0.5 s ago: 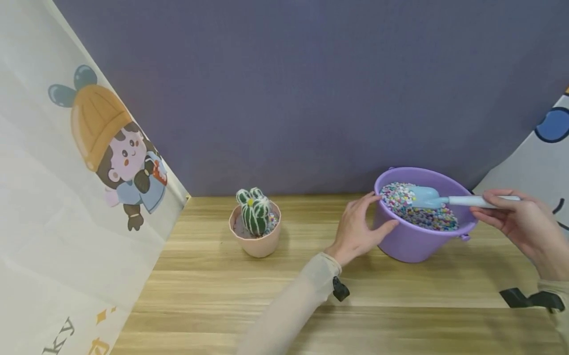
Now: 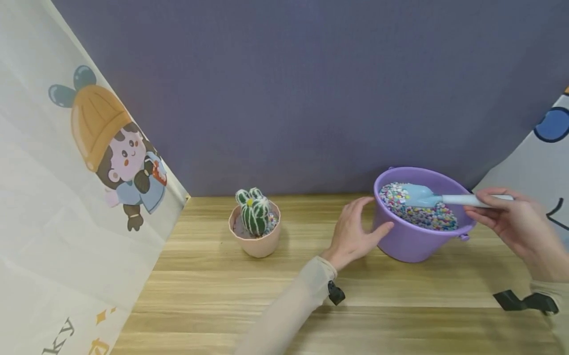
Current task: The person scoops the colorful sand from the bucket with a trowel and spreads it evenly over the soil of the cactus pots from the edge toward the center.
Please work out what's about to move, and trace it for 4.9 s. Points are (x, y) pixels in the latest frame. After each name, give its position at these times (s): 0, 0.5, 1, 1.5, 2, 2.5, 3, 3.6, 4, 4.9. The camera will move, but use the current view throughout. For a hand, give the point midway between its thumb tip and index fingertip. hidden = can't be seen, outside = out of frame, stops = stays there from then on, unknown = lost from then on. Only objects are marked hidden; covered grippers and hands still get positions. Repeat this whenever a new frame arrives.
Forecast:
light blue trowel: hidden (428, 202) (416, 203) (404, 207) (390, 209) (374, 210) (351, 216) (324, 221) (310, 222) (300, 218)
left hand: (387, 211) (360, 214) (344, 216) (328, 224) (308, 227) (281, 228) (250, 226) (240, 222) (248, 223) (251, 225)

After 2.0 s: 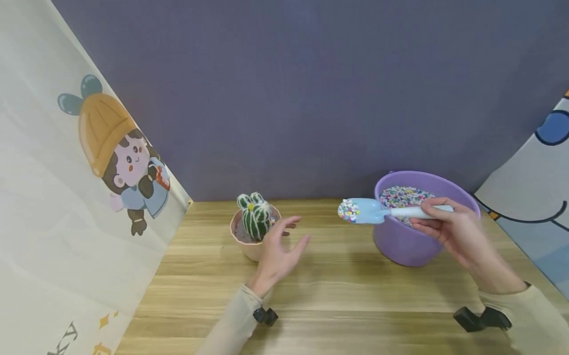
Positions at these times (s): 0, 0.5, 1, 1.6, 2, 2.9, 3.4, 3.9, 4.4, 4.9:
light blue trowel: (389, 212) (374, 214) (351, 220) (324, 224) (310, 226) (300, 222) (298, 219) stops
left hand: (308, 230) (281, 231) (251, 230) (242, 226) (249, 227) (253, 228) stops
right hand: (430, 208) (412, 208) (384, 213) (354, 216) (336, 216) (317, 210) (314, 205) stops

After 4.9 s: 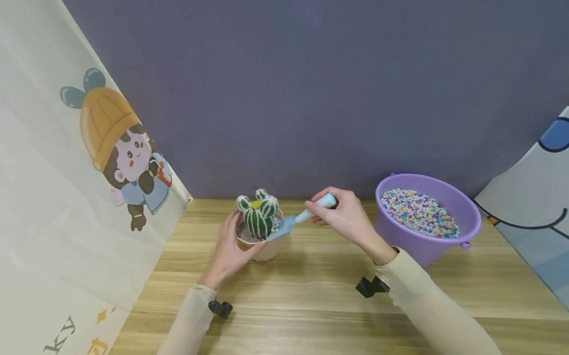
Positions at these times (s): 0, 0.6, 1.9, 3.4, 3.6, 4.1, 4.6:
light blue trowel: (297, 219) (295, 220) (297, 219) (338, 191) (343, 192) (360, 194) (379, 195)
left hand: (253, 227) (255, 229) (257, 229) (255, 210) (264, 214) (279, 224) (295, 226)
right hand: (311, 206) (309, 207) (310, 205) (360, 177) (367, 178) (388, 183) (412, 184)

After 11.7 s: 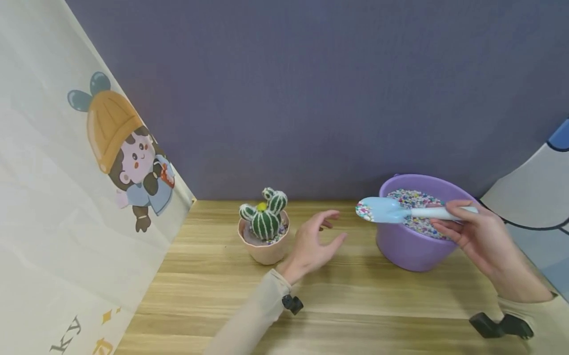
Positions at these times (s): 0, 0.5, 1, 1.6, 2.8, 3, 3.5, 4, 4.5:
light blue trowel: (410, 212) (394, 216) (376, 217) (352, 218) (316, 226) (313, 226) (309, 225) (306, 225) (304, 227)
left hand: (347, 226) (332, 233) (297, 234) (256, 234) (252, 230) (254, 231) (255, 234) stops
right hand: (456, 209) (436, 211) (417, 212) (388, 210) (340, 215) (336, 216) (327, 215) (324, 215) (322, 216)

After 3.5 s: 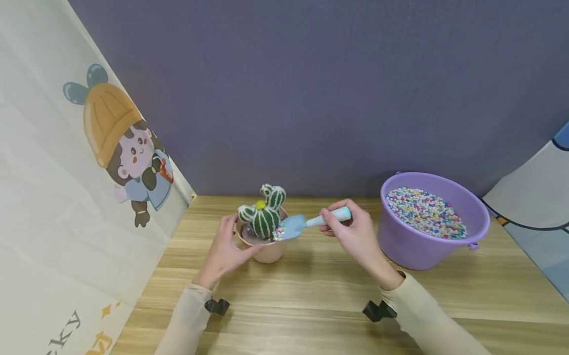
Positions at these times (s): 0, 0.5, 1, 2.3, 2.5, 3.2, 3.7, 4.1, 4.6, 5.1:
light blue trowel: (309, 223) (306, 223) (304, 225) (300, 230) (300, 231) (304, 225) (322, 214) (336, 212) (354, 207) (375, 205)
left hand: (255, 231) (256, 231) (258, 234) (265, 234) (266, 234) (266, 234) (255, 224) (254, 223) (282, 230) (315, 234)
right hand: (327, 213) (324, 213) (322, 214) (313, 221) (312, 222) (319, 215) (349, 201) (368, 199) (390, 195) (416, 195)

